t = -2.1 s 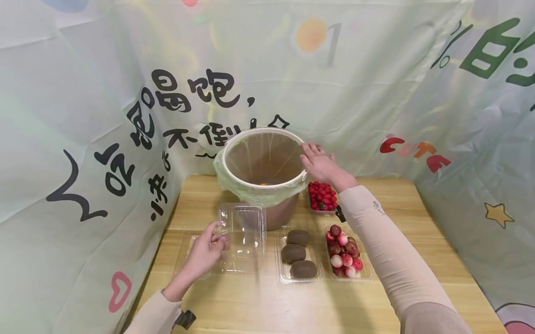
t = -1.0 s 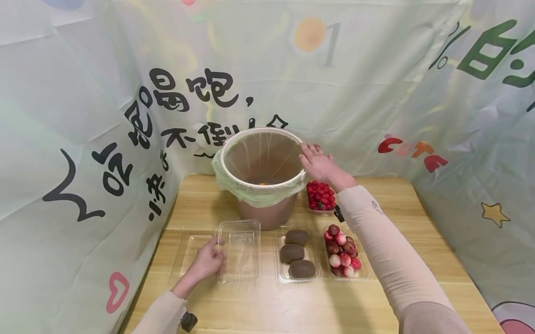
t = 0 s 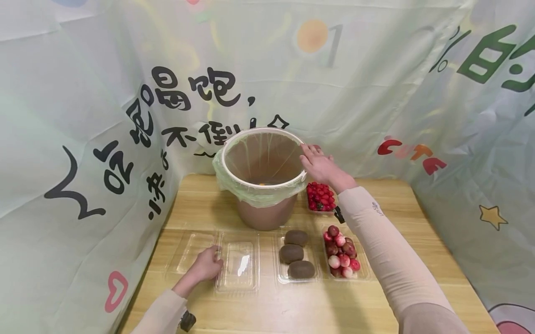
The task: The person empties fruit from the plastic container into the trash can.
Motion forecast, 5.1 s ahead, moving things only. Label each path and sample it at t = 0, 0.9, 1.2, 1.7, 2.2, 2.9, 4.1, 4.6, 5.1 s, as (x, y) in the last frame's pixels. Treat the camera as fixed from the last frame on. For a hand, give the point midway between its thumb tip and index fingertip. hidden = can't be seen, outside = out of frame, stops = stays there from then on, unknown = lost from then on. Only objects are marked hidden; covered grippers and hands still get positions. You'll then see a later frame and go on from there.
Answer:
left hand: (224, 256) (222, 254) (222, 253) (228, 243) (259, 250) (273, 252) (280, 247) stops

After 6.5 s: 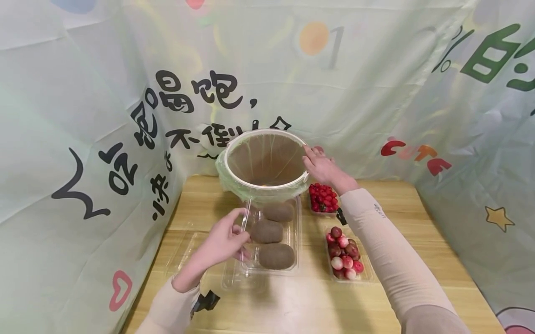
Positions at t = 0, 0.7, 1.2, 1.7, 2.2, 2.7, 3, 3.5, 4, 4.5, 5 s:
clear plastic kiwi container: (272, 234) (264, 199) (259, 176) (258, 161) (262, 149) (257, 144) (257, 144) (255, 144) (256, 142) (257, 140) (258, 138)
three brown kiwis: (271, 233) (263, 200) (258, 178) (257, 163) (259, 147) (255, 142) (255, 143) (253, 143) (253, 152) (254, 154) hidden
left hand: (254, 225) (244, 194) (241, 174) (239, 160) (242, 146) (236, 141) (236, 141) (235, 142) (236, 137) (238, 135) (241, 133)

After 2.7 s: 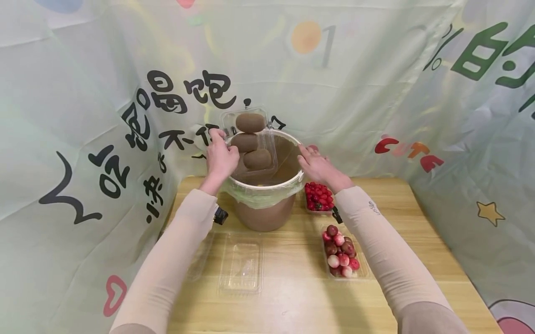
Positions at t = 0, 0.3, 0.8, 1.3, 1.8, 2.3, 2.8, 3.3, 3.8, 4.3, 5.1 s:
clear plastic kiwi container: (252, 144) (251, 144) (250, 144) (250, 142) (251, 139) (253, 138) (252, 138) (253, 139) (257, 147) (268, 170) (289, 222)
three brown kiwis: (249, 142) (249, 143) (247, 143) (248, 152) (248, 154) hidden hidden hidden hidden hidden hidden
left hand: (230, 141) (230, 141) (229, 142) (230, 137) (231, 135) (235, 133) (235, 134) (236, 135) (239, 140) (252, 164) (274, 214)

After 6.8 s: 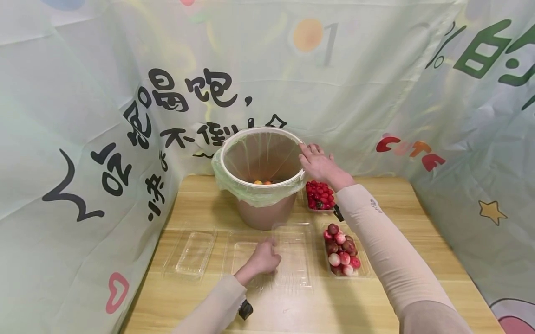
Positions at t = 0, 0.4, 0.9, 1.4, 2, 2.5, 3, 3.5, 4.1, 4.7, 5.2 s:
clear plastic kiwi container: (292, 255) (293, 258) (295, 261) (295, 266) stops
left hand: (281, 254) (280, 255) (279, 254) (279, 257) (282, 261) (251, 221) (217, 152) (235, 143) unknown

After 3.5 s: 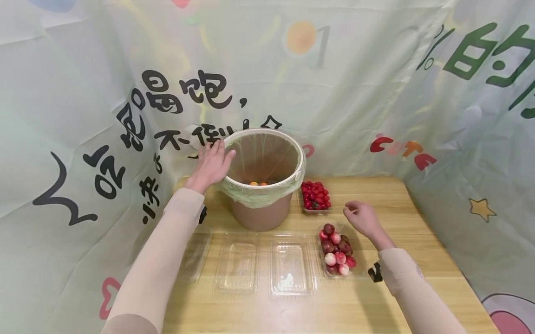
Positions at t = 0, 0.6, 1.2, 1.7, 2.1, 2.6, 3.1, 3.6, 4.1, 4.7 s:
clear plastic plum container: (339, 252) (339, 252) (338, 251) (337, 249) (338, 243) (336, 220) (334, 193) (331, 168) (322, 151) (300, 140)
pile of red and white plums: (336, 250) (336, 250) (336, 249) (335, 247) (335, 240) (334, 217) (333, 189) (329, 166) (321, 149) (298, 138)
right hand: (351, 208) (357, 232) (357, 240) (356, 243) (357, 237) (356, 214) (355, 186) (353, 161) (343, 144) (321, 133)

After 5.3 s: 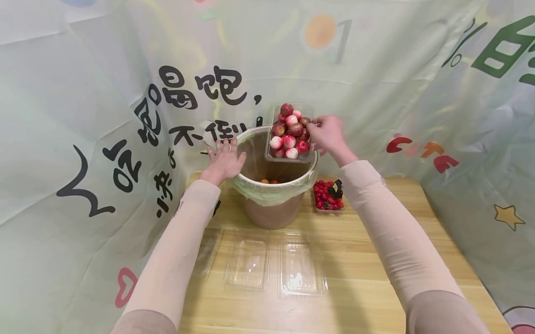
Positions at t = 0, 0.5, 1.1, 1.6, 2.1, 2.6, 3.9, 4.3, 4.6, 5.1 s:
pile of red and white plums: (290, 133) (287, 136) (286, 136) (286, 132) (286, 137) (285, 145) (284, 143) (286, 143) (284, 147) (278, 155)
right hand: (314, 126) (311, 130) (313, 130) (306, 126) (307, 124) (308, 117) (309, 113) stops

